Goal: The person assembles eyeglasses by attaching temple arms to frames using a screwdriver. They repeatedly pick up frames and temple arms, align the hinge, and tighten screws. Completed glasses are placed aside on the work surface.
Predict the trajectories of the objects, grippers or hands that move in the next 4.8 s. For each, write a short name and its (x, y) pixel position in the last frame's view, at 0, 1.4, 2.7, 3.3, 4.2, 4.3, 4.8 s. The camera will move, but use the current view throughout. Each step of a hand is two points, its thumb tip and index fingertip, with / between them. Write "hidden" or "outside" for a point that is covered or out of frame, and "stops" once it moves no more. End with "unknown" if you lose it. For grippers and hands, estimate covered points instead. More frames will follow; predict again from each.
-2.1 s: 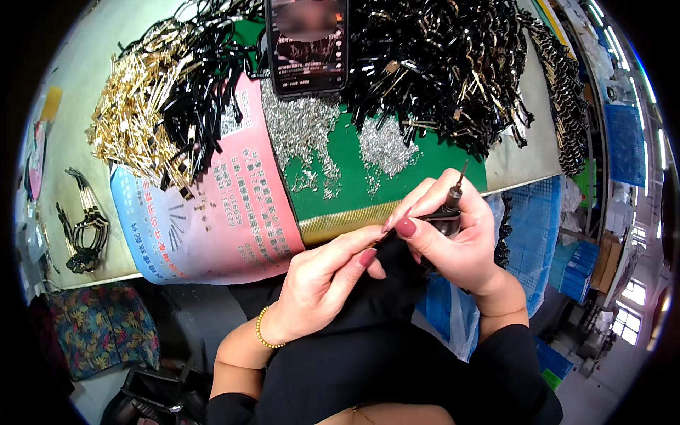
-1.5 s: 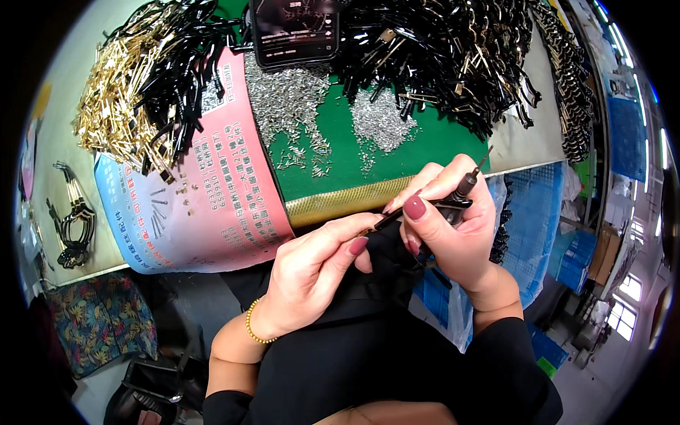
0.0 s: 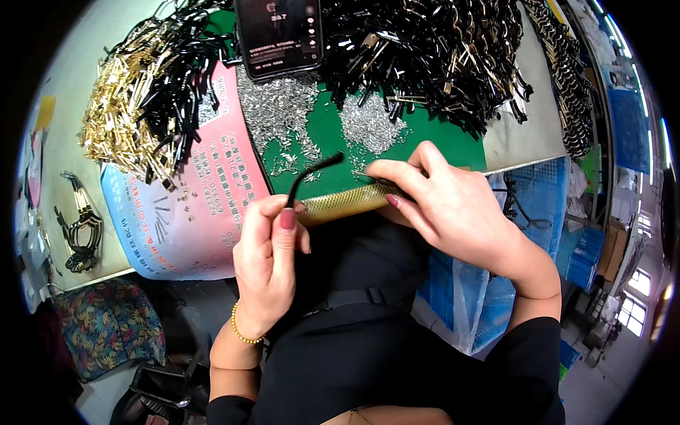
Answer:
black electric screwdriver: (395, 189) (385, 196) (330, 210) (254, 124) (432, 187) (423, 195) (423, 202)
black and gold temple arm: (296, 184) (284, 163) (194, 197) (119, 195) (294, 278) (297, 279) (300, 251)
black and gold temple arm: hidden hidden hidden (209, 125) (395, 187) (391, 192) (343, 190)
left hand: (286, 214)/(292, 203) (291, 205)/(299, 190) (218, 218)/(204, 190) (143, 178)/(141, 167) (330, 230)/(344, 216) (331, 230)/(345, 216) (321, 230)/(326, 221)
right hand: (404, 199)/(381, 171) (397, 199)/(363, 177) (306, 221)/(301, 181) (231, 144)/(235, 123) (384, 193)/(394, 175) (378, 198)/(389, 181) (397, 213)/(394, 168)

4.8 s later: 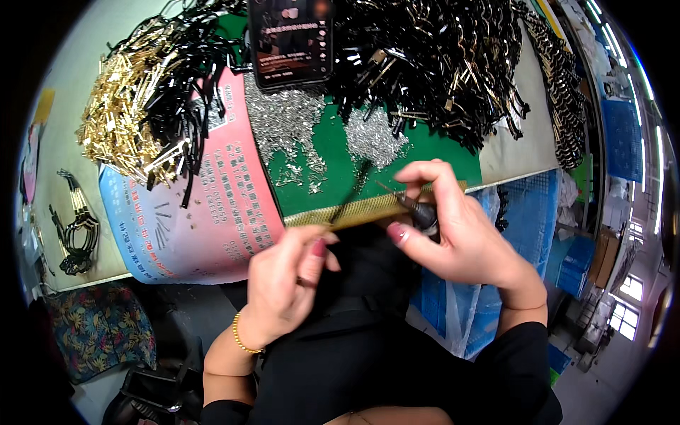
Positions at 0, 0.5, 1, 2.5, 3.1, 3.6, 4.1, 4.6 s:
black electric screwdriver: (424, 216) hidden hidden outside (344, 248) (341, 234) (337, 222) (334, 210)
black and gold temple arm: (304, 261) (307, 234) (271, 252) (182, 245) (184, 279) (154, 249) (128, 218) (203, 198)
black and gold temple arm: (346, 202) (329, 160) (306, 170) (155, 174) (189, 182) (286, 157) (113, 177) (206, 159)
black eyeglass frame front: hidden hidden hidden hidden (253, 219) (256, 207) (256, 207) (261, 267)
left hand: (324, 241)/(329, 232) (332, 209)/(336, 201) (307, 214)/(315, 201) (181, 204)/(184, 185) (184, 218)/(176, 192) (274, 193)/(278, 187) (175, 176)/(179, 156) (240, 190)/(247, 180)
right hand: (399, 226)/(397, 182) (406, 207)/(381, 180) (407, 204)/(378, 177) outside (314, 271)/(311, 256) (382, 211)/(340, 179) (379, 206)/(327, 173) (344, 226)/(284, 210)

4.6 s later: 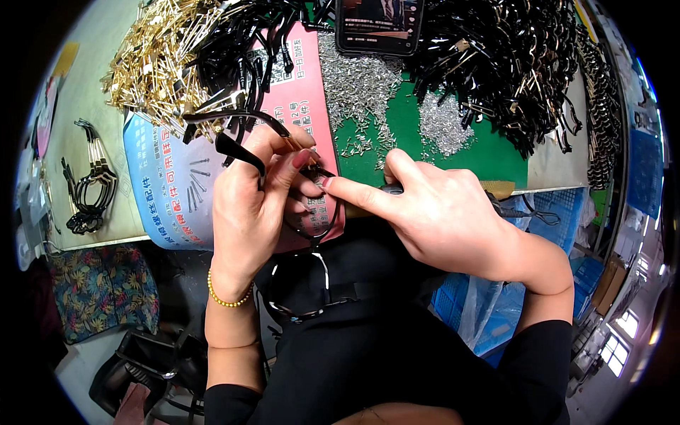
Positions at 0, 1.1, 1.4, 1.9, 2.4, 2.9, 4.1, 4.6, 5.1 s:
black electric screwdriver: (394, 190) (389, 183) (388, 184) (385, 185) (386, 178) (428, 174) hidden (467, 201) (474, 198)
black and gold temple arm: (251, 159) (279, 149) (279, 149) (278, 143) (274, 140) (278, 142) (303, 326) (249, 279) (280, 241)
black and gold temple arm: (260, 116) (274, 101) (272, 103) (269, 98) (263, 96) (274, 95) (216, 48) (211, 17) (201, 36)
black eyeglass frame front: (314, 242) (316, 245) (316, 244) (316, 244) (316, 242) (314, 242) (291, 158) (291, 127) (292, 124)
left hand: (297, 155)/(305, 145) (307, 159)/(308, 147) (309, 159)/(309, 147) (307, 155)/(307, 143) (306, 153)/(308, 142) (307, 158)/(312, 144) (317, 261)/(306, 264) (305, 229)/(291, 224) (296, 221)/(290, 215)
right hand: (400, 208)/(342, 183) (389, 198)/(330, 168) (387, 197)/(335, 172) (380, 195)/(335, 171) (378, 188)/(336, 169) (367, 183)/(343, 144) (424, 206)/(379, 165) (384, 217)/(324, 193) (382, 219)/(325, 195)

